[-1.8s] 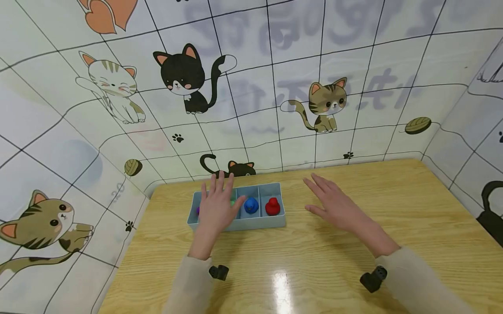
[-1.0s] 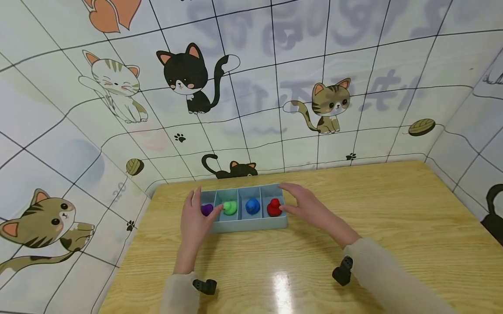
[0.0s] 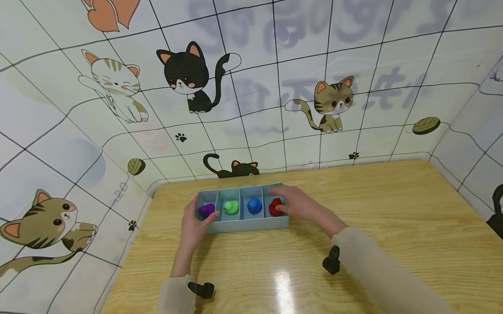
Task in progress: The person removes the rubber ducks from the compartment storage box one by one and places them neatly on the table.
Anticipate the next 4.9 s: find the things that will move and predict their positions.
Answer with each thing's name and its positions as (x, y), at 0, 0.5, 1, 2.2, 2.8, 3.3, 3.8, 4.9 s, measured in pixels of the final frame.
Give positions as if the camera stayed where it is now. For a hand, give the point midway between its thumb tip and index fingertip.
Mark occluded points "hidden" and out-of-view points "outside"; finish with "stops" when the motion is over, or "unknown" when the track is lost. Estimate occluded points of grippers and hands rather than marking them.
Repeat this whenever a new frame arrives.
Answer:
red rubber duck: (275, 208) (277, 207) (280, 204) (278, 201) (283, 193) (302, 190) (310, 200) (309, 202)
right hand: (275, 200) (277, 203) (283, 199) (281, 199) (287, 193) (304, 191) (312, 199) (300, 185)

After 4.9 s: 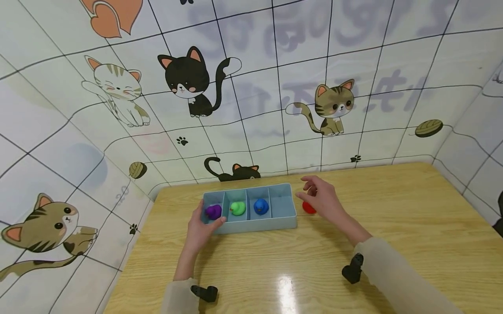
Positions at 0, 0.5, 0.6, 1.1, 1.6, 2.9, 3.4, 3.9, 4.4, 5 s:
blue rubber duck: (261, 206) (261, 206) (261, 206) (261, 206) (260, 207) (257, 204) (274, 196) (302, 190) (324, 193) (332, 202)
right hand: (302, 188) (266, 198) (264, 199) (259, 202) (260, 203) (256, 203) (274, 194) (304, 191) (326, 193) (336, 201)

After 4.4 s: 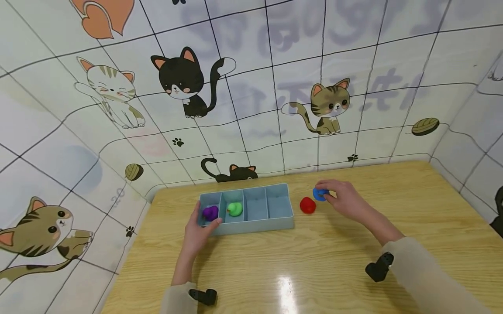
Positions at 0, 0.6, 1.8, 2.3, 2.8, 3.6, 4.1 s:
blue rubber duck: (321, 193) (329, 201) stops
right hand: (323, 193) (332, 201) (331, 202) (306, 192) (277, 196) (237, 204) (229, 205)

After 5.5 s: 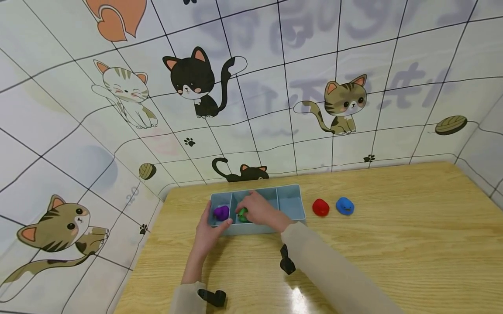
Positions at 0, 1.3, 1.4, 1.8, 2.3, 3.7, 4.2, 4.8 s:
green rubber duck: (243, 214) (273, 199) (278, 197) (301, 190) (335, 186) (369, 207) stops
right hand: (243, 214) (274, 199) (280, 198) (303, 191) (338, 187) (372, 208) (373, 203) (375, 203)

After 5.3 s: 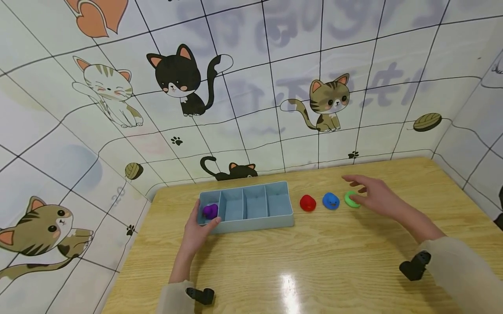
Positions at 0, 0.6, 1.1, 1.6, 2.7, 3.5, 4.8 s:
right hand: (350, 188) (296, 186) (263, 192) (239, 197) (208, 209) stops

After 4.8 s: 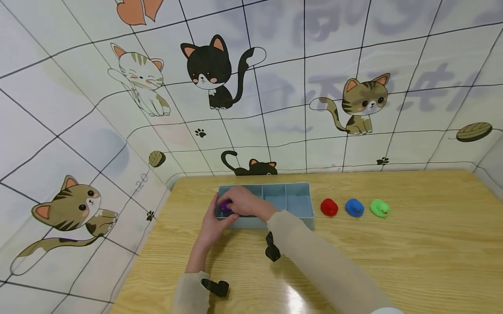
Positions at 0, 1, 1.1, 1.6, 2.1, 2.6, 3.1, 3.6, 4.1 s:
purple rubber duck: (226, 207) (235, 199) (238, 198) (274, 189) (311, 187) (352, 186) (393, 195) (403, 202) (404, 208)
right hand: (225, 206) (234, 197) (237, 196) (273, 189) (313, 188) (355, 187) (396, 196) (406, 203) (409, 207)

